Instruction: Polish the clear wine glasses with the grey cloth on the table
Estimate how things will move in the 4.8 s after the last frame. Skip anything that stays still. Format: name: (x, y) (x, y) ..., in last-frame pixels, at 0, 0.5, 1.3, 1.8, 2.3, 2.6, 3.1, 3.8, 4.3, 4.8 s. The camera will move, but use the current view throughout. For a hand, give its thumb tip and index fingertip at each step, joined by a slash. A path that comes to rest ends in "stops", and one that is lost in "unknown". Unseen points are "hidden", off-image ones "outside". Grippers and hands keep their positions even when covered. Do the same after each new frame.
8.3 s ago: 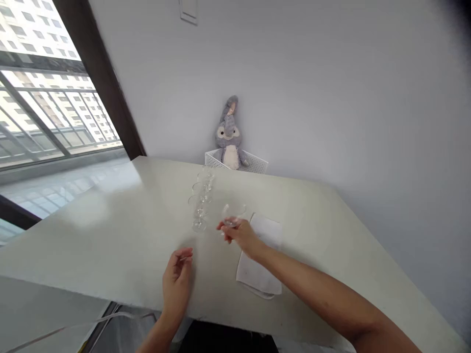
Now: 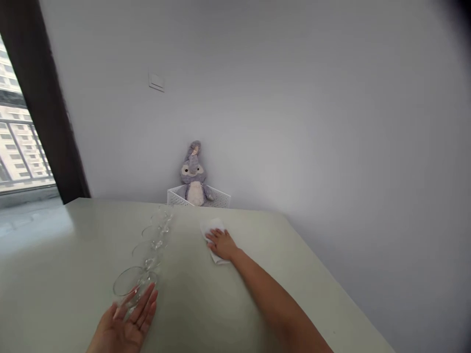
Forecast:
grey cloth: (215, 238) (275, 247) (220, 276) (224, 285) (219, 290) (245, 281) (242, 274) (242, 279) (241, 264) (222, 271)
clear wine glass: (135, 288) (134, 303) (220, 244) (220, 254) (218, 259) (223, 255) (238, 253) (234, 261) (238, 256) (229, 250)
left hand: (127, 303)/(137, 292) (129, 310)/(138, 302) (223, 246)/(220, 235) (220, 252)/(223, 244) (217, 249)/(221, 247) (224, 260)/(225, 244) (226, 262)/(224, 248) (226, 270)/(222, 277) (226, 264)/(226, 263) (226, 264)/(226, 264)
right hand: (210, 245)/(207, 236) (269, 247)/(268, 245) (223, 257)/(219, 251) (222, 267)/(220, 265) (217, 276)/(217, 272) (232, 256)/(224, 259) (239, 253)/(235, 254) (231, 288)/(227, 266) (246, 247)/(244, 252) (229, 260)/(220, 263)

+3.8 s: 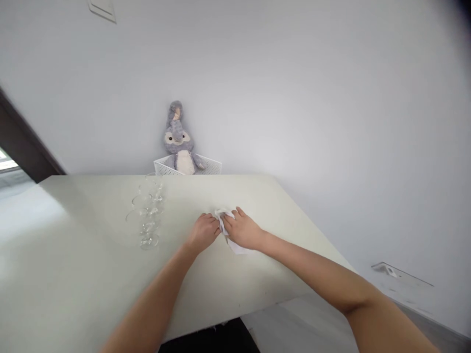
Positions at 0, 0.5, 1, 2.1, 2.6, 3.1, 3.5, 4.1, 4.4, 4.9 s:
grey cloth: (234, 230) (233, 219) (217, 226) (235, 211) (236, 218) (235, 219) (237, 233) (232, 237) (243, 237) (212, 225)
clear wine glass: (226, 217) (230, 212) (220, 208) (249, 187) (255, 185) stops
clear wine glass: (144, 227) (144, 227) (144, 227) (144, 227) (144, 227) (144, 227) (144, 227) (139, 228) (166, 222) (201, 219)
left hand: (220, 225)/(217, 231) (219, 221)/(219, 220) (219, 220)/(220, 221) (232, 233)/(228, 213) (221, 232)/(228, 226) (227, 226)/(225, 213) (231, 230)/(231, 224) (124, 236)/(140, 231) (156, 224)/(159, 224) (207, 224)/(203, 212)
right hand: (225, 238)/(221, 222) (237, 205)/(236, 210) (222, 217)/(214, 220) (241, 187)/(241, 188) (250, 185)/(249, 186) (256, 189)/(255, 191) (229, 213)/(234, 212) (231, 215)/(231, 213) (246, 214)/(247, 210) (210, 234)/(207, 237)

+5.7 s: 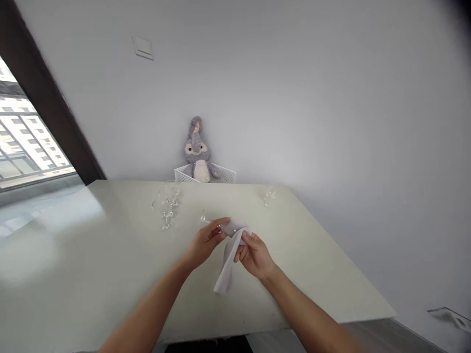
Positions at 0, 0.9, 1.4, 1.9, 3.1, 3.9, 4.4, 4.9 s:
grey cloth: (230, 255) (262, 235) (241, 229) (239, 219) (222, 255) (222, 255) (222, 255) (219, 252)
clear wine glass: (224, 227) (226, 235) (240, 230) (241, 208) (248, 216) (274, 204) (273, 202) (272, 200)
left hand: (224, 235)/(228, 220) (217, 244)/(209, 254) (230, 242)/(229, 235) (235, 229)/(236, 217) (254, 226)/(242, 203) (211, 230)/(209, 227) (200, 228)/(198, 225) unknown
right hand: (242, 235)/(232, 246) (261, 247)/(259, 249) (246, 209)/(240, 218) (237, 217)/(231, 222) (248, 225)/(245, 223) (274, 208)/(273, 207) unknown

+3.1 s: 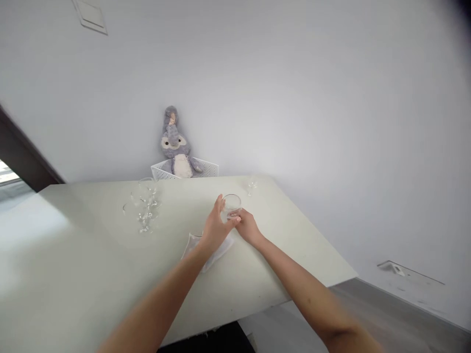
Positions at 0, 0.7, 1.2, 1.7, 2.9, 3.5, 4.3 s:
grey cloth: (210, 252) (210, 252) (210, 252) (205, 247) (207, 215) (206, 226) (216, 220)
clear wine glass: (231, 208) (257, 193) stops
clear wine glass: (141, 214) (141, 214) (141, 214) (141, 214) (199, 207) (203, 217) (214, 209)
left hand: (237, 217)/(224, 196) (194, 227)/(192, 223) (182, 226)/(180, 223) unknown
right hand: (232, 216)/(229, 215) (256, 197)/(255, 196) unknown

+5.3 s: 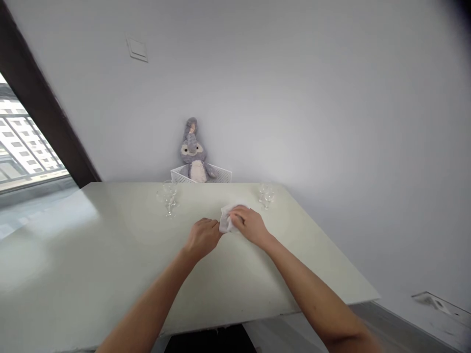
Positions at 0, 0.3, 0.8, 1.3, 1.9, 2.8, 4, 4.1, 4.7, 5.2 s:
grey cloth: (229, 219) (231, 214) (231, 214) (220, 221) (218, 257) (224, 255) (227, 236) (226, 228) (218, 237) (217, 235)
clear wine glass: (230, 220) (229, 212) (231, 215) (216, 219) (200, 203) (274, 206) (269, 201) stops
clear wine glass: (168, 202) (168, 202) (168, 202) (168, 202) (168, 202) (168, 202) (182, 201) (200, 206) (214, 219) (213, 221)
left hand: (220, 230)/(219, 235) (221, 224)/(220, 226) (222, 226)/(225, 224) (213, 210)/(215, 215) (210, 204)/(199, 193) (201, 223)/(198, 219) (176, 202)/(181, 201) (193, 207)/(195, 204) (217, 226)/(217, 214) (210, 222)/(215, 216)
right hand: (233, 216)/(228, 217) (244, 205)/(232, 208) (229, 216)/(229, 215) (225, 232)/(219, 218) (220, 250)/(221, 234) (272, 211)/(271, 210) (227, 217)/(225, 219) (234, 209)/(231, 211) (222, 228)/(218, 229) (219, 232)/(218, 235)

